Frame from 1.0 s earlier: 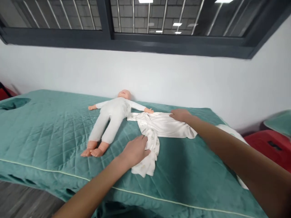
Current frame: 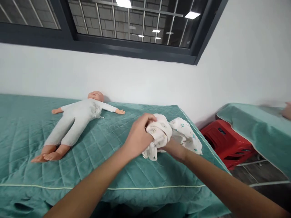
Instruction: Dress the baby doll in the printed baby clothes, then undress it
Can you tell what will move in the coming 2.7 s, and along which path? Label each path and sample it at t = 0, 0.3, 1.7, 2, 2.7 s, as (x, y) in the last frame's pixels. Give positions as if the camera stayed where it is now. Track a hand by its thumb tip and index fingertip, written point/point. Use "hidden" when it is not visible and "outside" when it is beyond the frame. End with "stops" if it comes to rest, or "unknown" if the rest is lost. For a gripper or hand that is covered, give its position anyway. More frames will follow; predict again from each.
white baby clothes with faint beige print: (157, 133) (134, 133) hidden hidden outside
left hand: (151, 128)/(154, 120) (134, 142)/(135, 124) unknown
right hand: (150, 142)/(147, 130) (130, 137)/(127, 128) (135, 123)/(133, 119) (131, 123)/(131, 121) (134, 143)/(133, 141)

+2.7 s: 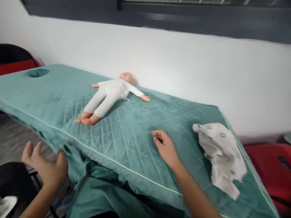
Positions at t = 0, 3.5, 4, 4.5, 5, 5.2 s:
white baby wrap top with teal print: (221, 151) (155, 119) (160, 120) (173, 116) (168, 126) (162, 133)
white baby pants with teal print: hidden hidden hidden hidden (178, 123) (175, 128)
left hand: (67, 149)/(43, 140) (151, 112)/(152, 108) (151, 110)/(154, 111) (149, 110)/(151, 110) (124, 113)/(125, 111) (120, 124)/(116, 124)
right hand: (154, 135)/(153, 133) (203, 122)/(207, 108) (160, 120)/(161, 119) (200, 109)/(196, 109) (219, 113)/(213, 123) (195, 111)/(197, 120)

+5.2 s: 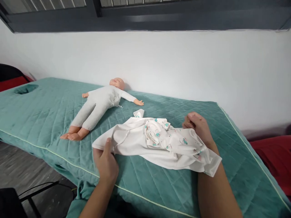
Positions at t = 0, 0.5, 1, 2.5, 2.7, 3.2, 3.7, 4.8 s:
white baby wrap top with teal print: (155, 144) (148, 149) (157, 146) (158, 145) (157, 152) (151, 161) (214, 204) (157, 151)
white baby pants with teal print: (168, 137) (160, 138) (201, 118) (253, 179) (254, 176) stops
left hand: (109, 137)/(106, 136) (138, 128)/(146, 122) (148, 127)/(150, 119) (152, 125)/(153, 122) (158, 124)/(161, 124) (167, 141)/(143, 123) (162, 97)/(161, 93) (136, 118)/(135, 110)
right hand: (190, 114)/(194, 122) (155, 143)/(154, 137) (210, 116)/(211, 118) (241, 155)/(249, 144) (186, 138)/(189, 121) (181, 107)/(186, 110) (243, 105)/(241, 100) (197, 132)/(191, 122)

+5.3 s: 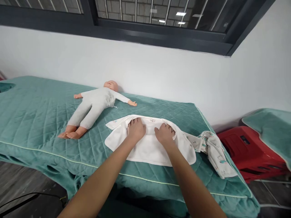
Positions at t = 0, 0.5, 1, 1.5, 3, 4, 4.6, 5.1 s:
white baby wrap top with teal print: (151, 140) (152, 134) (153, 124) stops
left hand: (144, 125)/(140, 120) (142, 116)/(139, 113) (143, 109)/(141, 109) (145, 109)/(140, 109) (149, 135)/(147, 127) (111, 194)/(118, 193) (135, 197)/(133, 203) (130, 212)/(133, 210)
right hand: (157, 128)/(163, 126) (159, 122)/(167, 114) (161, 112)/(167, 109) (158, 112)/(164, 111) (152, 140)/(157, 131) (167, 194)/(161, 202) (138, 202)/(137, 206) (139, 208)/(131, 205)

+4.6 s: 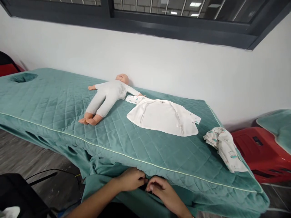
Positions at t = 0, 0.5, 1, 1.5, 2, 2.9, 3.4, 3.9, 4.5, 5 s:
baby doll in white bodysuit: (109, 94) (109, 94) (109, 94) (109, 94) (109, 94) (113, 92) (160, 101) (165, 110) (163, 118) (171, 118)
white baby wrap top with teal print: (162, 116) (162, 116) (162, 116) (162, 116) (162, 116) (162, 116) (162, 116) (162, 116) (152, 123) (153, 119)
left hand: (145, 181)/(143, 186) (141, 193)/(143, 192) (141, 192)/(138, 192) (142, 191)/(142, 191) (136, 190)/(132, 189) (105, 85)/(109, 91) (152, 89)/(153, 91) (155, 100)/(155, 106) (147, 103)/(148, 103) (145, 99)/(144, 100)
right hand: (150, 184)/(148, 188) (152, 188)/(143, 186) (158, 181)/(153, 196) (154, 186)/(147, 198) (148, 194)/(142, 196) unknown

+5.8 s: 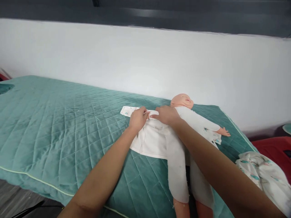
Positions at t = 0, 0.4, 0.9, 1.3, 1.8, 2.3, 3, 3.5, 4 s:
baby doll in white bodysuit: (184, 138) (183, 136) (180, 134) (175, 129) (170, 128) (167, 130) (166, 132) (163, 131) hidden
white baby wrap top with teal print: (155, 137) (156, 135) (155, 136) (160, 131) (170, 139) (173, 138) (173, 134) (183, 141) (185, 142)
left hand: (148, 111)/(147, 114) (147, 112)/(147, 113) (152, 119)/(149, 124) (166, 106)/(166, 110) (164, 105)/(163, 109) (179, 111)/(179, 116) (172, 139)/(172, 137) (198, 121)/(201, 117) unknown
right hand: (151, 115)/(157, 114) (163, 108)/(164, 106) (202, 119)/(200, 122) (194, 118)/(191, 117) (189, 119)/(186, 115) (184, 122)/(181, 114) (182, 122)/(180, 115) (181, 122)/(177, 115) (198, 128)/(193, 128)

